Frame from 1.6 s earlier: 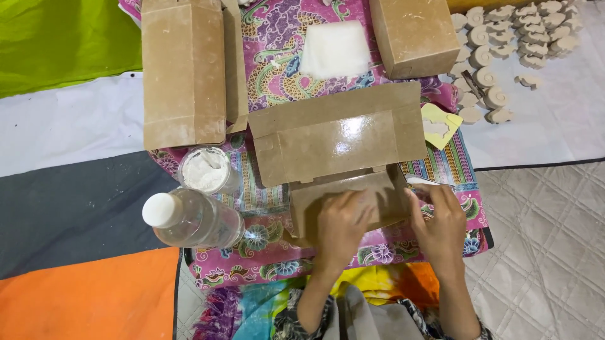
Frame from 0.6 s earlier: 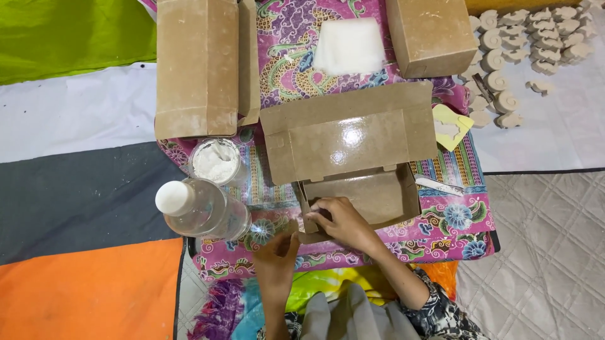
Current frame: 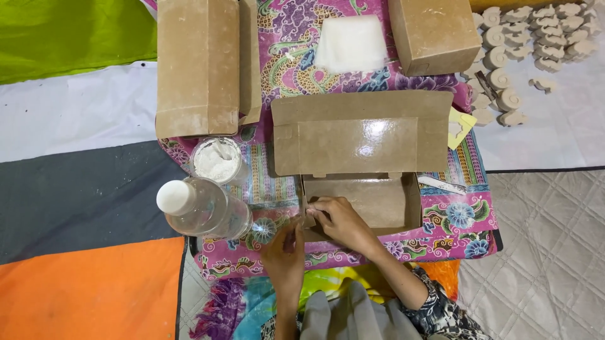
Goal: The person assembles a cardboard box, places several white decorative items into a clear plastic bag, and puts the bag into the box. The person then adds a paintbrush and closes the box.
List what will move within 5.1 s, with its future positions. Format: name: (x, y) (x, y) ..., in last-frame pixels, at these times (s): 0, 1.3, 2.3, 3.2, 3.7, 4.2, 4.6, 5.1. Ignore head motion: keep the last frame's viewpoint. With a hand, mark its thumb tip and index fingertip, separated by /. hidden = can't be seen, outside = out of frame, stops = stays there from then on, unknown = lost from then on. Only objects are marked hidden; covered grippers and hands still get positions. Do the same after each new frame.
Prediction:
open brown cardboard box: (360, 164) (362, 161) (362, 158) (357, 159) (359, 157) (351, 160) (352, 154) (352, 154)
left hand: (300, 229)/(297, 224) (305, 227)/(303, 220) (317, 207)/(301, 194) (310, 212)/(310, 210) (308, 176)/(304, 179) (323, 115)/(313, 119) (319, 116)/(311, 122) (318, 115)/(311, 122)
right hand: (313, 215)/(308, 215) (314, 224)/(304, 205) (378, 190)/(378, 179) (417, 188)/(418, 184) (426, 152)/(428, 157) (347, 72)/(348, 53) (348, 52)/(343, 51) (348, 15)/(349, 12)

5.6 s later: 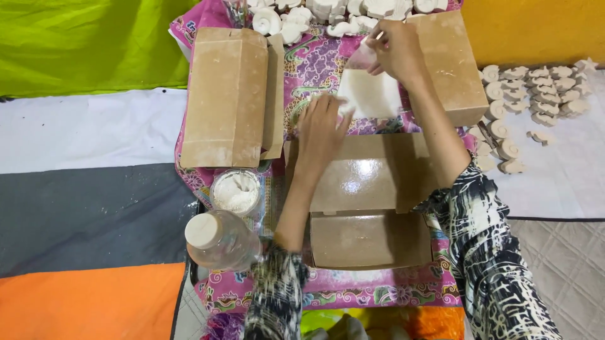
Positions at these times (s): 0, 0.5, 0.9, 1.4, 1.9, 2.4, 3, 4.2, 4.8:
clear plastic bag: (365, 64) (372, 59) (382, 45) (373, 72) (384, 149) (383, 141) (380, 158) (380, 155) (368, 109)
left hand: (351, 109)/(344, 102) (360, 83)/(349, 69) (359, 87)/(350, 72) (372, 103)/(311, 72) (352, 144)/(351, 141) (346, 123)/(332, 119) (369, 149)/(374, 159) (334, 120)/(331, 100) (393, 132)/(378, 114)
right hand: (371, 43)/(369, 46) (381, 46)/(381, 47) outside (410, 46)/(408, 40) (412, 145)/(414, 120) (418, 130)/(440, 114) (371, 158)/(396, 137) (383, 181)/(392, 131) (384, 142)/(396, 115)

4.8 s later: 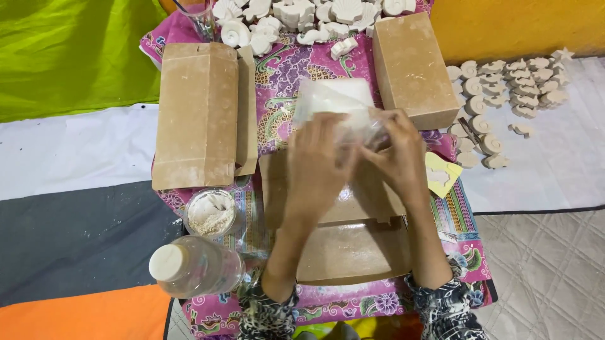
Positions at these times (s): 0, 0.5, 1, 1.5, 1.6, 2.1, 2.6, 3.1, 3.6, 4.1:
clear plastic bag: (336, 115) (326, 118) (332, 109) (295, 105) (294, 102) (294, 105) (295, 106) (285, 115) (300, 120) (322, 119)
white plaster scallop shell: (347, 10) (347, 10) (347, 10) (347, 10) (347, 10) (339, 17) (328, 15) (350, 149) (350, 157) (371, 140)
left hand: (359, 138)/(345, 119) (337, 140)/(340, 142) (309, 123)/(316, 118) (290, 124)/(293, 103) (290, 123)/(291, 102) (288, 127)/(292, 105) (290, 125)/(290, 100) (273, 125)/(274, 110) (291, 132)/(295, 114) (335, 150)/(343, 122)
right hand: (357, 146)/(366, 118) (362, 143)/(353, 137) (358, 98)/(353, 77) (351, 21)/(356, 4) (345, 20)/outside (343, 30)/(347, 8) (340, 25)/(336, 5) (349, 158)/(349, 133) (352, 160)/(351, 126) (362, 144)/(372, 122)

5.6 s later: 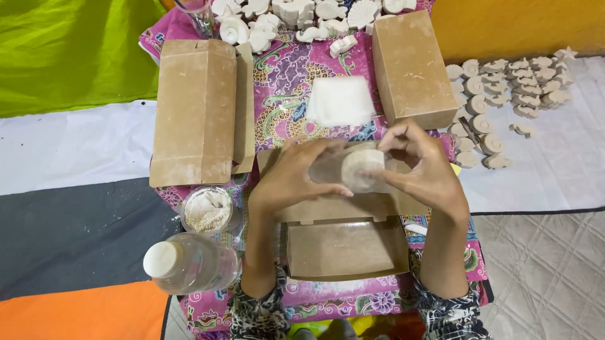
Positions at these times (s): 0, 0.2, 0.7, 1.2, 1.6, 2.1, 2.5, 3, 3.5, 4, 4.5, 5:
clear plastic bag: (345, 168) (345, 175) (339, 192) (357, 194) (357, 189) (363, 176) (366, 168) (338, 131) (304, 121) stops
white plaster scallop shell: (362, 170) (361, 174) (356, 176) (360, 174) (363, 173) (359, 206) (353, 197) (330, 167) (316, 155) (312, 156) stops
white plaster spiral shell: (398, 4) (398, 4) (398, 4) (398, 4) (398, 4) (398, 4) (398, 4) (398, 4) (398, 0) (396, 1) (395, 7) outside
left hand: (351, 198)/(342, 144) (350, 193)/(353, 170) (351, 165)/(361, 159) (364, 182)/(367, 167) (366, 189)/(370, 166) (364, 216)/(376, 197) (361, 211)/(364, 189) (344, 178)/(340, 154) (328, 160)/(323, 141) (324, 159)/(318, 140) stops
right hand: (365, 173)/(381, 142) (365, 174)/(372, 154) (365, 152)/(359, 151) (370, 150)/(365, 140) (360, 147)/(359, 140) (374, 125)/(375, 123) (384, 125)/(388, 126) (399, 77)/(404, 76) outside (390, 12)/outside (391, 15)/outside outside

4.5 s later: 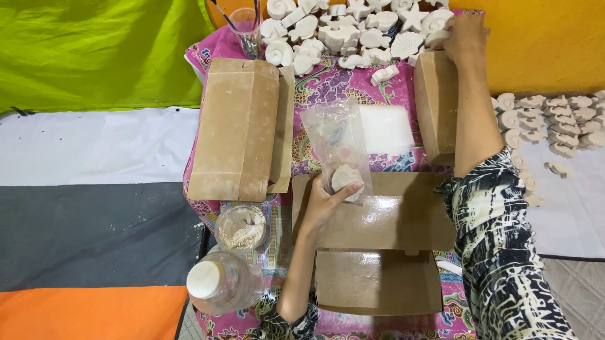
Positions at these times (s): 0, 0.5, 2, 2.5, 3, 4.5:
clear plastic bag: (337, 148) (340, 149) (369, 187) (383, 189) (379, 189) (398, 204)
white plaster scallop shell: (347, 182) (346, 184) (334, 208) (344, 210) (346, 207) (386, 223)
white plaster spiral shell: (438, 39) (439, 17) (478, 194) (492, 169) (471, 190) (424, 210)
left hand: (360, 186)/(355, 165) (360, 189)/(352, 164) (344, 223)/(344, 193) (356, 228)/(354, 197) (357, 224)/(353, 193) (397, 231)/(391, 214)
right hand: (434, 47)/(443, 28) (440, 9)/outside (452, 177)/(449, 156) (460, 162)/(475, 146) (441, 175)/(455, 159) (403, 195)/(406, 187)

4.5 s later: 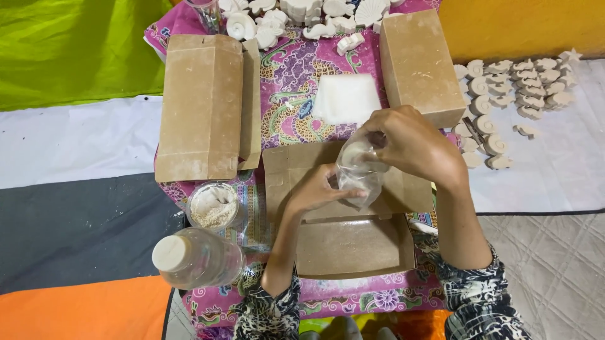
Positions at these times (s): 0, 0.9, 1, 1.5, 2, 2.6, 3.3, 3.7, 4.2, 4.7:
clear plastic bag: (361, 168) (359, 162) (358, 162) (362, 160) (355, 157) (349, 161) (335, 182) (336, 184) (330, 161) (304, 145)
white plaster scallop shell: (354, 189) (353, 189) (353, 189) (353, 193) (342, 188) (337, 189) (310, 201) (312, 202) (308, 190) (298, 180)
white plaster spiral shell: (359, 156) (352, 161) (352, 161) (355, 159) (349, 155) (345, 156) (330, 176) (337, 179) (323, 159) (297, 144)
left hand: (364, 195)/(360, 181) (356, 193)/(358, 171) (356, 192)/(358, 169) (358, 184)/(360, 174) (354, 172)/(339, 183) (334, 169)/(339, 151) (329, 185)/(321, 191) (338, 182)/(330, 186) (324, 160)/(320, 169) (289, 149)/(292, 145)
right hand: (362, 157)/(365, 150) (364, 129)/(357, 127) (362, 131)/(354, 131) (369, 123)/(364, 123) (367, 128)/(368, 126) (370, 135)/(371, 128) (359, 171)/(346, 169) (355, 176)/(349, 174) (382, 124)/(371, 118) (348, 47)/(345, 28)

